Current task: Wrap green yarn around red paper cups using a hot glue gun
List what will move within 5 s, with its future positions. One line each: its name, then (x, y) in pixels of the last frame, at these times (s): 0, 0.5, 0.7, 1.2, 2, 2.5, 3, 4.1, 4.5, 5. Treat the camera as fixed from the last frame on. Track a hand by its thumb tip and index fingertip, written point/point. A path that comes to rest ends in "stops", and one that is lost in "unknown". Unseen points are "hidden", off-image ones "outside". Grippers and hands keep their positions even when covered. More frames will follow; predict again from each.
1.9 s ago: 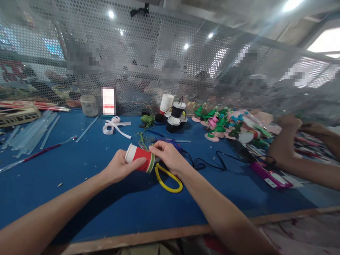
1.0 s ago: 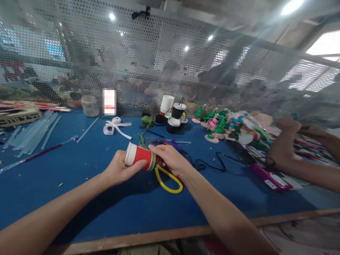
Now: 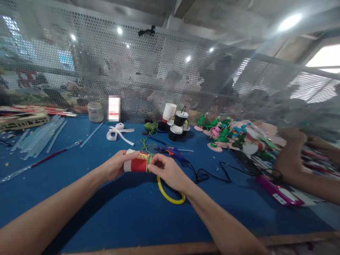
red paper cup: (138, 162) (143, 167) (141, 164) (142, 167) (143, 168) (142, 168) (140, 165) (135, 161) stops
blue hot glue gun: (174, 153) (174, 153) (174, 153) (174, 153) (174, 153) (174, 153) hidden (166, 157) (164, 162) (164, 164)
left hand: (143, 152)/(144, 157) (149, 161)/(147, 165) (147, 157)/(146, 162) (150, 161)/(147, 164) (151, 163)/(145, 166) (150, 163)/(145, 167) (146, 160)/(141, 166) (138, 154)/(134, 161) stops
right hand: (148, 164)/(152, 167) (155, 156)/(147, 152) (162, 151)/(155, 152) (153, 158)/(144, 153) (157, 156)/(148, 151) (153, 162)/(144, 156) (162, 149)/(158, 146) (163, 164)/(166, 170) (161, 167)/(167, 175) (161, 171)/(162, 177)

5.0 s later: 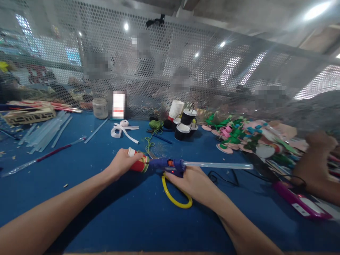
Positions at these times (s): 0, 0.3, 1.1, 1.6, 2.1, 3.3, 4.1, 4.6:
blue hot glue gun: (170, 165) (170, 166) (173, 160) (184, 146) (180, 151) (182, 145) (188, 151) (199, 156)
smartphone with lit screen: (118, 105) (118, 105) (118, 105) (118, 105) (118, 105) (119, 99) (39, 191) (40, 187)
left hand: (144, 154)/(138, 161) (144, 155)/(138, 162) (144, 155)/(138, 162) (146, 159)/(143, 162) (126, 114)/(115, 107) (125, 95)/(107, 81) (72, 163)/(75, 153) unknown
right hand: (167, 172)/(167, 178) (167, 171)/(168, 177) (168, 168)/(180, 179) (183, 148)/(187, 157) (183, 149)/(187, 158) (184, 150)/(186, 151) (184, 151)/(186, 152) (179, 151)/(178, 152)

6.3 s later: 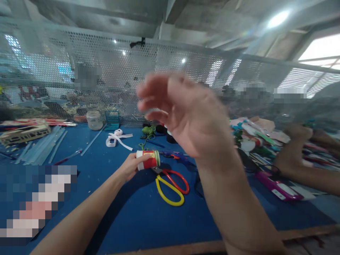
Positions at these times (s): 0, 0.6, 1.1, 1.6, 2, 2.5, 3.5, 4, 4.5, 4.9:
red paper cup: (148, 160) (148, 161) (146, 160) (148, 161) (150, 163) (149, 162) (139, 154) stops
blue hot glue gun: (178, 157) (178, 157) (178, 157) (178, 157) (178, 157) (178, 157) (171, 151) (166, 158) (165, 160) (164, 160)
left hand: (153, 155)/(154, 155) (155, 162)/(152, 163) (150, 154)/(149, 159) (156, 162)/(153, 164) (158, 162)/(154, 163) (155, 159)/(152, 162) (143, 149)/(139, 154) stops
right hand: (175, 87)/(146, 96) (155, 149)/(151, 157) (140, 142)/(137, 146) (154, 151)/(152, 158) (158, 146)/(150, 158) (176, 143)/(173, 147) (167, 159)/(169, 162) (165, 164)/(167, 166) (166, 167)/(163, 164) (166, 167)/(162, 165)

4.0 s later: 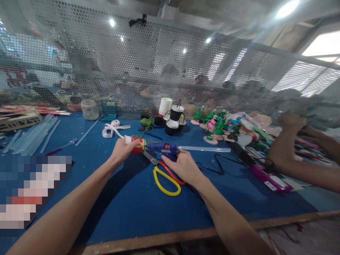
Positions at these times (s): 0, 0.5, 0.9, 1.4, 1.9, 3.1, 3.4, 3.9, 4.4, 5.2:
red paper cup: (136, 145) (136, 146) (136, 144) (137, 145) (138, 146) (133, 153) (133, 153) (133, 153) (133, 153) (133, 156)
blue hot glue gun: (165, 149) (163, 151) (163, 151) (164, 148) (166, 146) (163, 150) (163, 150) (163, 150) (162, 150) (162, 142)
left hand: (140, 141)/(137, 146) (140, 141)/(137, 146) (140, 140)/(136, 146) (141, 142)/(137, 147) (142, 142)/(137, 149) (137, 145)/(135, 148) (137, 145)/(135, 148) (137, 145)/(135, 148) (137, 145)/(135, 148) (132, 165)/(136, 148)

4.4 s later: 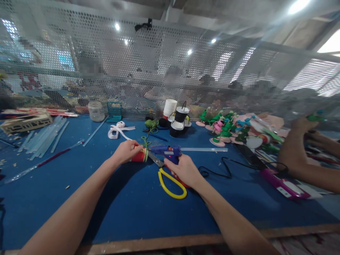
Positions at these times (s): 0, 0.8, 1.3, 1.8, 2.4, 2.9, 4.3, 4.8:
red paper cup: (138, 154) (138, 157) (146, 153) (139, 155) stops
blue hot glue gun: (168, 152) (168, 144) (170, 147) (166, 155) (164, 157) (165, 157) (164, 151) (164, 151)
left hand: (142, 146)/(140, 149) (137, 166)/(141, 149) (148, 161)/(147, 145) (138, 165)/(140, 148) (139, 164)/(141, 147) (139, 163)/(141, 148) (137, 163)/(143, 150) (137, 163)/(142, 151)
right hand: (164, 159)/(168, 163) (163, 153)/(163, 157) (165, 153)/(166, 158) (163, 159)/(167, 167) (163, 161)/(165, 167) (163, 161)/(165, 166) (162, 157)/(166, 163) (163, 157)/(167, 164)

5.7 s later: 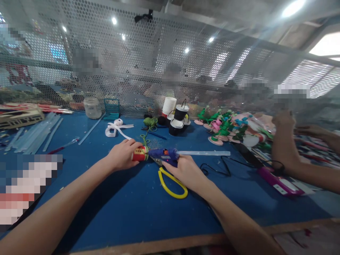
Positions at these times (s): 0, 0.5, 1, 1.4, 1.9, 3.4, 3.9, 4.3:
red paper cup: (139, 154) (139, 154) (138, 154) (139, 153) (144, 150) (146, 148) stops
blue hot glue gun: (165, 154) (165, 155) (166, 152) (174, 139) (165, 143) hidden hidden hidden
left hand: (136, 160)/(141, 147) (136, 161)/(141, 147) (136, 161)/(141, 147) (136, 161)/(141, 146) (143, 157)/(149, 141) (149, 149)/(145, 145) (148, 146)/(144, 144) (148, 159)/(148, 142)
right hand: (164, 161)/(166, 166) (164, 161)/(167, 166) (164, 159)/(170, 168) (170, 146)/(173, 145) (163, 143)/(165, 147) (156, 145)/(153, 142) stops

